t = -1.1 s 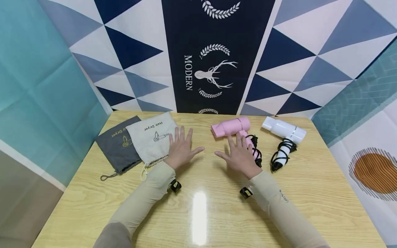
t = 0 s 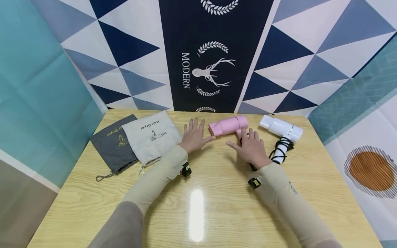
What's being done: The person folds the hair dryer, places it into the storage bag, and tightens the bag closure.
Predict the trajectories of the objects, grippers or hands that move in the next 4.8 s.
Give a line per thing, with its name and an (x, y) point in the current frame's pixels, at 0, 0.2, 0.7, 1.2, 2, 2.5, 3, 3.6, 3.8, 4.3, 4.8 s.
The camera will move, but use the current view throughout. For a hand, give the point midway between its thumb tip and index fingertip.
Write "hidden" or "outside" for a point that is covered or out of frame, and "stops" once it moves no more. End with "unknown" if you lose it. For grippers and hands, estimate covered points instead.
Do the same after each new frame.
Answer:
pink hair dryer: (233, 127) (233, 127) (233, 127) (235, 126) (235, 127) (235, 127) (233, 125) (231, 123) (229, 123) (225, 125) (220, 126)
left hand: (216, 128) (219, 127) (226, 125) (233, 126) (233, 126) (233, 126) (230, 124) (228, 122) (227, 122) (221, 125) (216, 127)
right hand: (242, 134) (246, 133) (254, 136) (255, 143) (254, 151) (255, 148) (253, 146) (252, 144) (251, 145) (247, 148) (243, 151)

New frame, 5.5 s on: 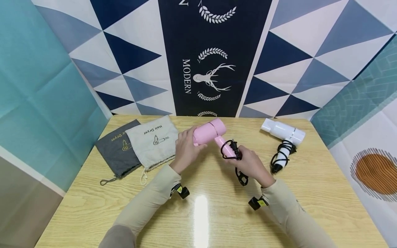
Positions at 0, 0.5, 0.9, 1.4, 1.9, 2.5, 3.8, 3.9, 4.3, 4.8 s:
pink hair dryer: (213, 134) (207, 137) (207, 138) (207, 140) (206, 141) (204, 145) (198, 153) stops
left hand: (209, 136) (202, 141) (201, 142) (202, 144) (201, 145) (204, 145) (212, 139) (212, 138) (213, 135) (212, 133)
right hand: (237, 159) (233, 163) (233, 163) (233, 162) (226, 164) (227, 168) (226, 171) (226, 170) (225, 167) (224, 165)

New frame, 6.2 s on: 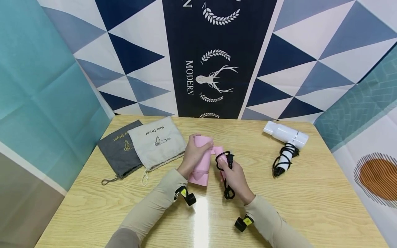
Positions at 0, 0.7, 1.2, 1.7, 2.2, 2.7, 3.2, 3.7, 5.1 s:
left hand: (212, 138) (210, 138) (212, 137) (210, 137) (207, 137) (206, 137) (204, 135) (205, 136) (186, 143)
right hand: (226, 163) (224, 163) (224, 160) (223, 158) (217, 160) (218, 160) (220, 159) (221, 157) (229, 158)

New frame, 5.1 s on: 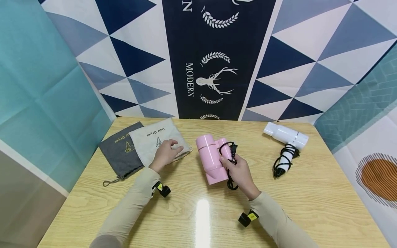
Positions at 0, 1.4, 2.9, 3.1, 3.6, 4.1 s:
pink hair dryer: (213, 158) (213, 160) (206, 166) (206, 167) (207, 170) (205, 172)
off-white drawstring storage bag: (158, 142) (159, 142) (169, 145) (171, 145) (176, 147) (176, 146)
left hand: (187, 145) (175, 158) (194, 142) (197, 141) (204, 147) (211, 149)
right hand: (229, 159) (229, 160) (222, 164) (221, 165) (221, 167) (218, 167)

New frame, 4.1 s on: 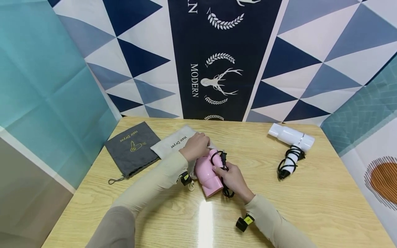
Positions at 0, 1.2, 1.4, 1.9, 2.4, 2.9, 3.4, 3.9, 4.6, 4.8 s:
pink hair dryer: (208, 172) (208, 171) (209, 171) (212, 169) (211, 171) (212, 167) (209, 164) hidden hidden hidden
off-white drawstring storage bag: (180, 146) (192, 144) (193, 144) (195, 145) (196, 145) (195, 146) (197, 144) (198, 149) stops
left hand: (214, 149) (226, 148) (221, 150) (213, 157) (217, 157) (217, 156) (219, 155) (220, 164) (217, 162) (217, 162)
right hand: (222, 168) (221, 162) (225, 162) (231, 171) (230, 173) (230, 168) (223, 160) (217, 153) (219, 164) (223, 165)

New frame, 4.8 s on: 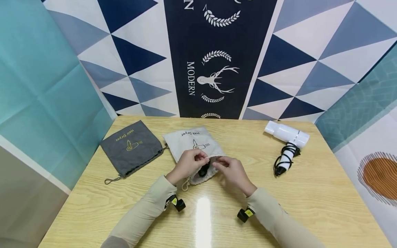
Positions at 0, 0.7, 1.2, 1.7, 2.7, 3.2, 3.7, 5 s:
left hand: (215, 160) (214, 161) (214, 162) (213, 164) (195, 166) (188, 171) (189, 171) (179, 181)
right hand: (220, 163) (227, 161) (224, 158) (227, 156) (236, 153) (234, 153) (230, 155) (237, 171)

